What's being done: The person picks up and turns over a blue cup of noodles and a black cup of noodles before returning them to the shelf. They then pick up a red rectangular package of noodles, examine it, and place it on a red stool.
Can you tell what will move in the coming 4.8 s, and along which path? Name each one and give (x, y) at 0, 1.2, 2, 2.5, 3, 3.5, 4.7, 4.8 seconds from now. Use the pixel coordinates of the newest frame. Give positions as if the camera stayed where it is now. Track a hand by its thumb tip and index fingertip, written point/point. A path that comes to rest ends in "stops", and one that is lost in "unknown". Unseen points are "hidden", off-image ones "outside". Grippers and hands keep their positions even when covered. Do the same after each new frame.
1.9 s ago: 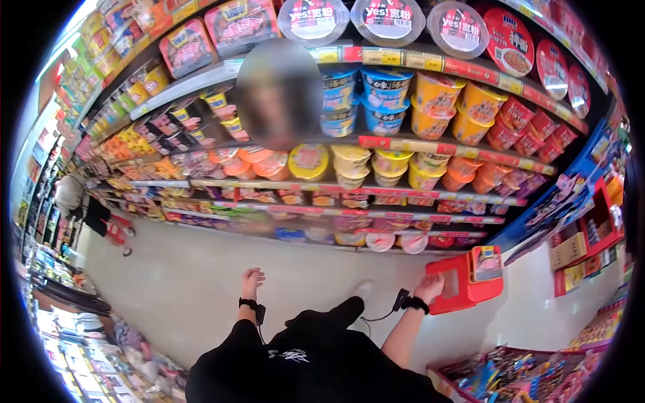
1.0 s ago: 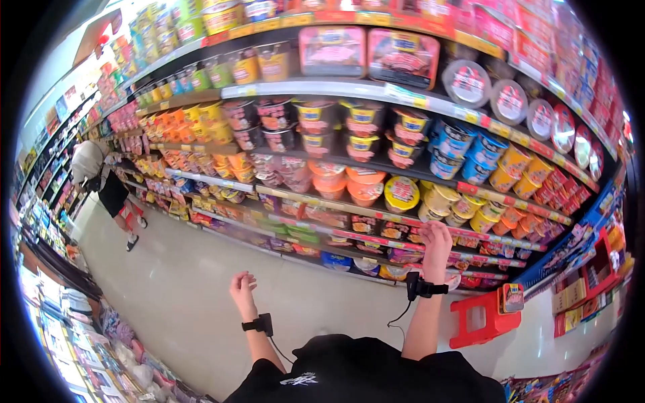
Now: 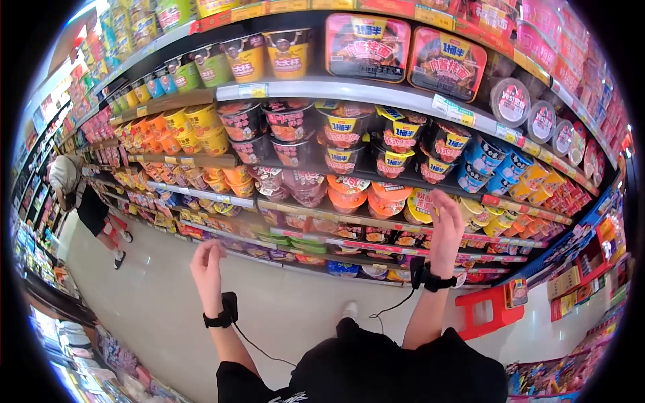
red rectangular noodle box: (367, 47) (365, 44) (364, 46) (360, 43) (355, 57) (357, 196) (479, 337) (490, 334)
left hand: (216, 246)/(220, 244) (331, 56)/(321, 47) (333, 60)/(335, 53) (328, 55)/(330, 48) (305, 75)/(307, 60) (309, 202)/(312, 195) (452, 333)/(448, 333) (467, 328)/(462, 329)
right hand: (444, 207)/(440, 194) (393, 53)/(394, 49) (398, 59)/(395, 57) (394, 55)/(388, 52) (391, 86)/(391, 77) (382, 228)/(382, 218) (504, 351)/(500, 350) (513, 345)/(509, 344)

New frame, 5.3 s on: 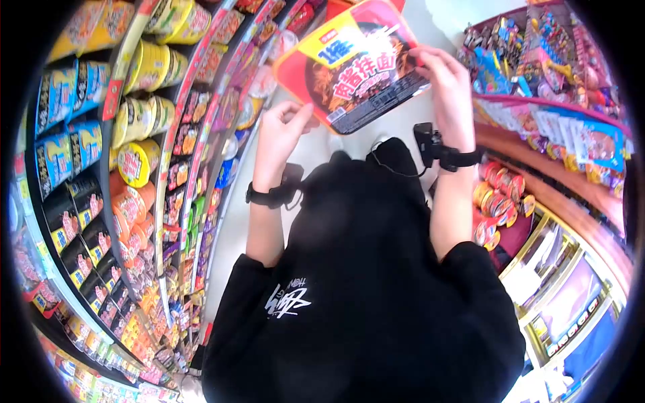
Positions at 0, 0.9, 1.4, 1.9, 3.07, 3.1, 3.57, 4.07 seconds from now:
red rectangular noodle box: (353, 66) outside outside outside stops
left hand: (311, 106)/(311, 114) outside/(336, 6) outside outside (329, 53)/(335, 58) (333, 57)/(338, 61) (309, 44)/(312, 47) (333, 166)/(329, 164)
right hand: (423, 53)/(411, 50) outside outside outside outside outside outside (358, 51)/(357, 54)

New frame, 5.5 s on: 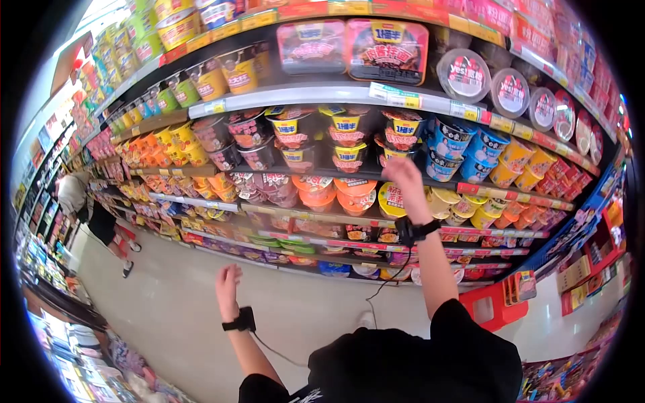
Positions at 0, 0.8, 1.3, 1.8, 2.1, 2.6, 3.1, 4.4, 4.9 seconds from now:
red rectangular noodle box: (386, 51) (389, 48) (371, 44) (367, 54) (385, 116) (371, 238) (416, 284) (518, 295) (530, 286)
left hand: (232, 268)/(237, 267) (348, 44)/(349, 45) (327, 46)/(329, 43) (304, 64)/(301, 53) (331, 153)/(316, 125) (332, 258)/(330, 246) (381, 291)/(382, 288) (510, 283)/(507, 284) (528, 274)/(525, 277)
right hand: (392, 170)/(389, 164) (400, 60)/(407, 57) (399, 51)/(399, 50) (405, 70)/(402, 61) (426, 129)/(434, 109) (411, 235)/(415, 222) (459, 283)/(458, 276) (541, 294)/(538, 294) (549, 282)/(547, 283)

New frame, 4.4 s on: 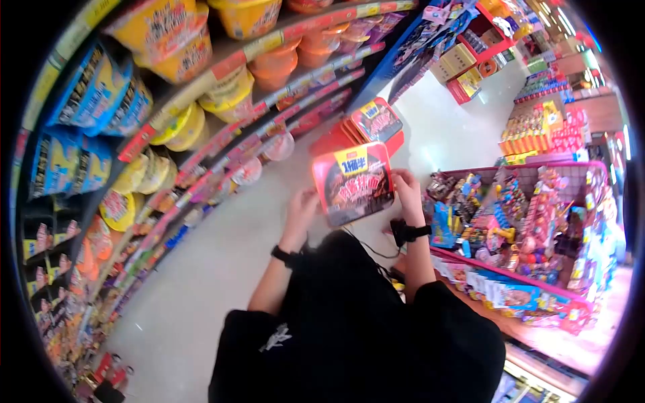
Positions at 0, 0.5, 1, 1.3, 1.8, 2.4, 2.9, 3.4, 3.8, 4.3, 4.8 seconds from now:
red rectangular noodle box: (354, 183) (376, 146) (385, 130) (382, 119) (380, 122) (381, 119) stops
left hand: (317, 195)/(316, 193) (354, 146)/(353, 148) (378, 130)/(379, 135) (374, 116)/(375, 122) (371, 123)/(369, 127) (352, 138)/(350, 139) (307, 275)/(307, 274) (306, 309)/(307, 306) (249, 353)/(248, 347) (204, 401)/(200, 395) outside/(96, 401)
right hand: (394, 174)/(390, 172) (409, 131)/(405, 132) (411, 111)/(408, 114) (408, 103)/(405, 107) (404, 109)/(401, 110) (414, 106)/(412, 108) (339, 157)/(336, 158) (305, 178)/(303, 181) (236, 231)/(235, 232) (130, 299)/(130, 299) (67, 326)/(62, 327)

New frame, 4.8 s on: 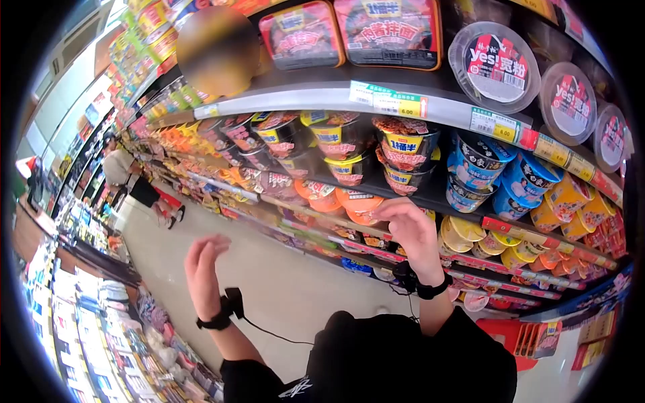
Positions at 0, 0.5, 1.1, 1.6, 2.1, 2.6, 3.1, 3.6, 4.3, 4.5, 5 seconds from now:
red rectangular noodle box: (301, 37) (301, 37) (297, 40) (292, 48) (273, 63) (283, 226) (302, 254) (422, 365) (535, 398) (543, 394) (554, 346)
left hand: (209, 246)/(217, 238) (236, 76)/(250, 69) (257, 53)/(262, 52) (245, 60)/(255, 58) (203, 82)/(216, 71) (244, 226)/(255, 209) (267, 263)/(273, 244) (382, 380)/(390, 351) (375, 341)/(374, 343) (427, 331)/(425, 332) (389, 372)/(388, 371)
right hand: (390, 225)/(383, 215) (308, 73)/(311, 56) (304, 33)/(309, 35) (295, 38)/(301, 40) (267, 55)/(274, 42) (310, 227)/(314, 217) (308, 294)/(325, 280) outside/(439, 391) outside outside (553, 363)/(550, 365)

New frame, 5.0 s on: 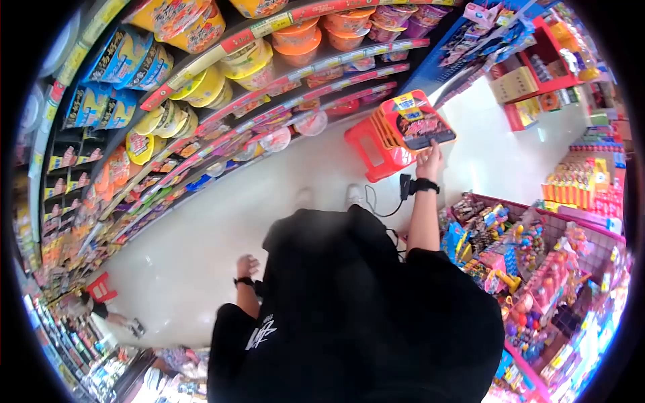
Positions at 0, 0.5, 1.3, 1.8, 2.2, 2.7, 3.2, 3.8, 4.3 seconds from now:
left hand: (248, 254)/(250, 252) (278, 260)/(279, 259) (279, 259)/(280, 258) (275, 252)/(276, 251) (253, 267)/(256, 265) (234, 306)/(236, 302) (128, 286)/(129, 281) (45, 257)/(44, 249) unknown
right hand: (433, 141)/(433, 145) (429, 130)/(430, 129) (426, 130)/(425, 134) (407, 117)/(410, 124) (271, 112)/(272, 115) (116, 195)/(116, 192) (74, 216)/(71, 206) (56, 219)/(50, 199) unknown

